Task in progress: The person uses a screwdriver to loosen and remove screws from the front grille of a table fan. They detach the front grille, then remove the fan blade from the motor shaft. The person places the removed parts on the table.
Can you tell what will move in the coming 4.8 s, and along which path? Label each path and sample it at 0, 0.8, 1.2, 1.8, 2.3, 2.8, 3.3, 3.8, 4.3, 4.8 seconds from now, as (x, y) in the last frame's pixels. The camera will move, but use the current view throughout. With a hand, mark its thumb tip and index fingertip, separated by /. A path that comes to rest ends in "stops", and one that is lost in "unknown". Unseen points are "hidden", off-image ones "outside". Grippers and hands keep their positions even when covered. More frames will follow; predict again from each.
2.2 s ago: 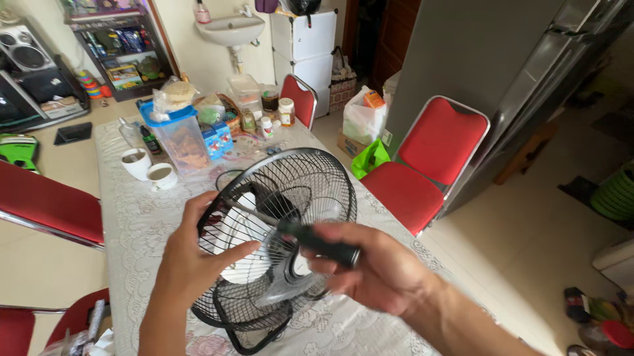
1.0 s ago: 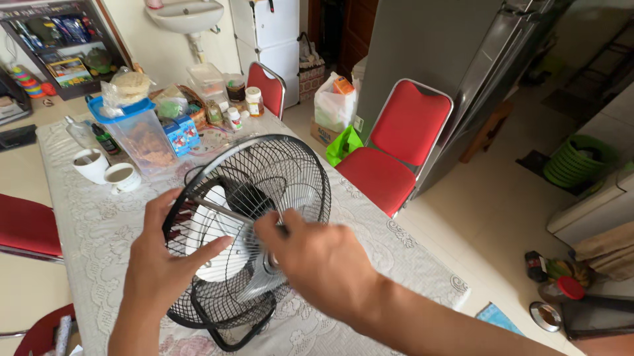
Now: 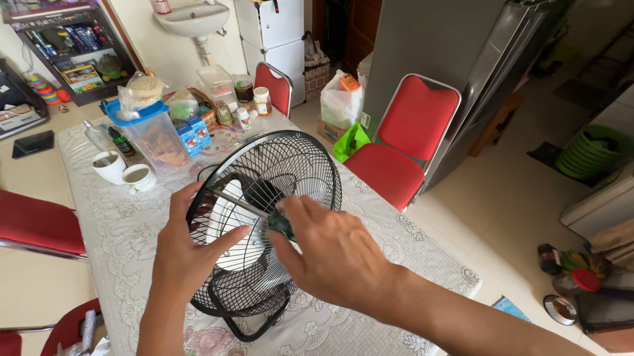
round black wire front grille: (269, 227) (269, 228) (271, 228) (267, 227) (272, 232) (273, 237) (275, 238) (280, 237) (272, 237) (272, 235)
left hand: (246, 232)/(200, 187) (243, 230)/(200, 186) (245, 230)/(202, 186) (244, 229)/(203, 185) (247, 231)/(196, 185) (246, 228)/(200, 186) (244, 229)/(202, 187) (215, 209)/(201, 190) (205, 186)/(202, 191) (212, 181)/(204, 196)
right hand: (280, 240)/(291, 216) (276, 240)/(279, 220) (304, 228)/(271, 191) (270, 243)/(285, 211) (314, 244)/(282, 212) (284, 238)/(287, 212) (280, 214)/(278, 219) (305, 246)/(296, 227) (281, 221)/(277, 224) (301, 257)/(276, 217)

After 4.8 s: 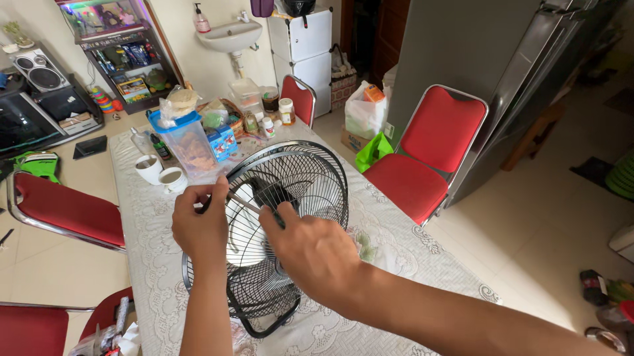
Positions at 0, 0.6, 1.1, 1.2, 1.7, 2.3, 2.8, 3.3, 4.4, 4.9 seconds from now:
left hand: (223, 180)/(216, 194) (218, 180)/(214, 191) (226, 184)/(216, 192) (226, 184)/(217, 193) (230, 184)/(218, 192) (222, 184)/(217, 193) (223, 186)/(215, 193) (220, 187)/(216, 193) (215, 191)/(214, 192) (219, 186)/(215, 193)
right hand: (296, 251)/(274, 214) (284, 244)/(279, 220) (277, 240)/(281, 216) (283, 240)/(277, 228) (282, 245)/(278, 222) (288, 237)/(288, 224) (272, 248)/(279, 227) (286, 239)/(293, 225) (283, 240)/(291, 221) (287, 230)/(298, 215)

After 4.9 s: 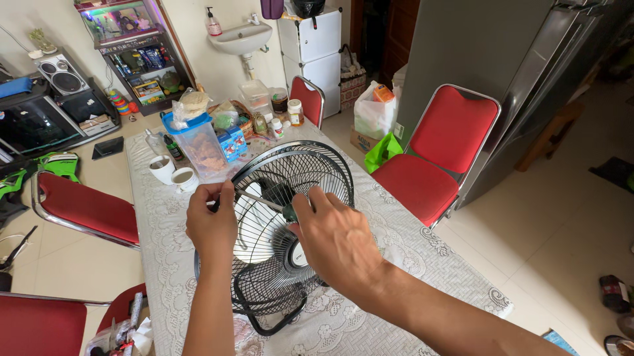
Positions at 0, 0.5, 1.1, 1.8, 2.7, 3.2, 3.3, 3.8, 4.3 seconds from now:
screwdriver with black and green handle: (284, 211) (286, 224) (285, 216) (363, 274) (325, 332) outside (314, 346) (361, 268) (369, 275)
round black wire front grille: (282, 232) (287, 236) (284, 234) (286, 235) (281, 229) (279, 231) (279, 231) (290, 236) (295, 242)
left hand: (228, 184)/(225, 191) (223, 189)/(215, 186) (193, 210)/(194, 192) (196, 204)/(206, 189) (199, 196)/(209, 186) (198, 196)/(207, 188) (197, 196)/(208, 187) (206, 190)/(205, 185) (244, 197)/(187, 191)
right hand: (294, 228)/(304, 213) (288, 227)/(301, 213) (286, 226)/(301, 210) (357, 286)/(361, 274) outside outside outside (350, 260)/(343, 256) (358, 264)/(351, 260)

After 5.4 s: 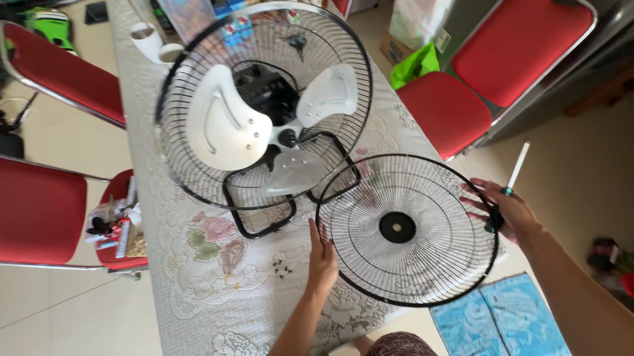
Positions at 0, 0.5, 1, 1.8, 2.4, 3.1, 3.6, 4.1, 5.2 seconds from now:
screwdriver with black and green handle: (507, 191) (488, 187) (485, 186) (380, 226) (271, 264) (331, 165) (337, 116) (287, 139) (283, 148)
round black wire front grille: (404, 228) (402, 208) (406, 207) (411, 203) stops
left hand: (330, 244)/(310, 220) (344, 225)/(326, 197) (356, 223)/(331, 201) (310, 257)/(298, 242) (272, 279)/(265, 264) (209, 138)/(169, 113) (254, 164)/(233, 145) (270, 145)/(272, 140) (259, 147)/(253, 131)
right hand: (486, 184)/(470, 182) (470, 181)/(468, 188) (472, 183)/(470, 184) (371, 228)/(372, 224) (278, 269)/(276, 258) (307, 168)/(314, 161) (318, 113)/(328, 96) (270, 131)/(288, 139) (274, 149)/(290, 147)

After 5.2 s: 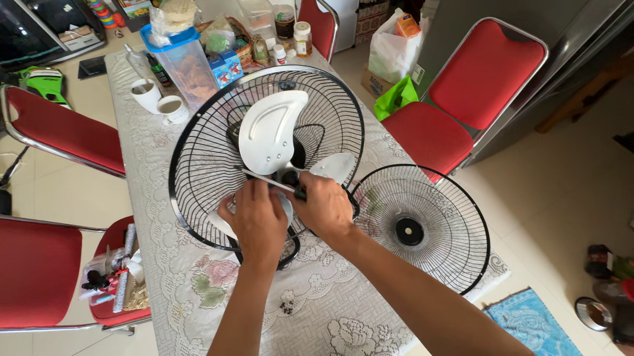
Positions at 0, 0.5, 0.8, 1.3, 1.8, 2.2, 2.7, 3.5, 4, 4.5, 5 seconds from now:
screwdriver with black and green handle: (295, 192) (290, 187) (291, 190) (320, 183) (303, 178) (300, 173) (300, 175) (302, 176) (289, 184) (314, 201) (298, 175)
black table fan body with rear grille: (273, 154) (275, 154) (274, 157) (274, 151) (269, 152) (271, 149) (265, 148) (265, 149) (256, 153) (256, 151) (269, 155)
left hand: (273, 193)/(267, 178) (277, 186)/(273, 182) (280, 190)/(277, 181) (279, 190)/(277, 179) (275, 187)/(276, 179) (277, 189)/(279, 182) (281, 192)/(283, 189) (284, 194)/(289, 193) (293, 235)/(291, 227) (251, 180)/(248, 165) (282, 197)/(277, 174)
right hand: (288, 193)/(302, 190) (287, 190)/(304, 187) (290, 194)/(304, 184) (303, 169)/(290, 198) (287, 171)/(292, 203) (286, 175)/(289, 199) (286, 177)/(291, 197) (284, 178)/(291, 196) (280, 187)/(298, 184) (299, 193)/(303, 194) (286, 177)/(290, 206)

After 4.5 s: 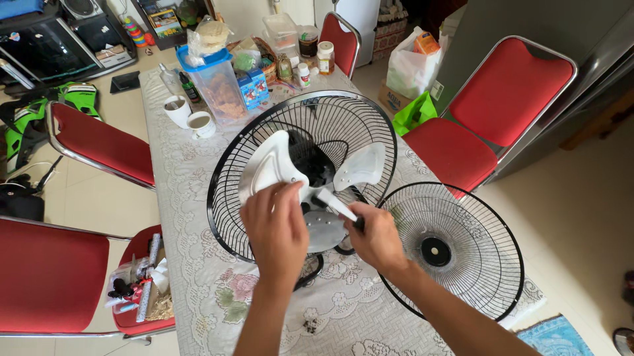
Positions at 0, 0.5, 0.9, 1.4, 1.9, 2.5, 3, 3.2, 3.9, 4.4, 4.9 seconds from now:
screwdriver with black and green handle: (354, 218) (335, 192) (333, 198) (330, 197) (324, 212) (338, 195) (339, 195) (334, 195) (322, 205) (325, 228) (319, 213)
black table fan body with rear grille: (305, 170) (313, 173) (311, 176) (312, 172) (313, 171) (312, 174) (308, 173) (304, 172) (290, 175) (297, 167) (297, 165)
left hand: (299, 198)/(298, 184) (319, 213)/(316, 190) (309, 207)/(317, 190) (310, 208)/(319, 189) (309, 206)/(309, 198) (317, 206)/(321, 200) (301, 203)/(312, 194) (300, 201)/(313, 195) (314, 241)/(318, 233) (272, 223)/(270, 217) (285, 181)/(279, 160)
right hand: (339, 210)/(341, 211) (323, 193)/(327, 221) (322, 200)/(334, 206) (324, 200)/(338, 209) (319, 215)/(337, 203) (324, 190)/(325, 222) (324, 191)/(325, 216) (321, 193)/(325, 212) (308, 202)/(329, 204) (322, 225)/(331, 195) (315, 204)/(328, 195)

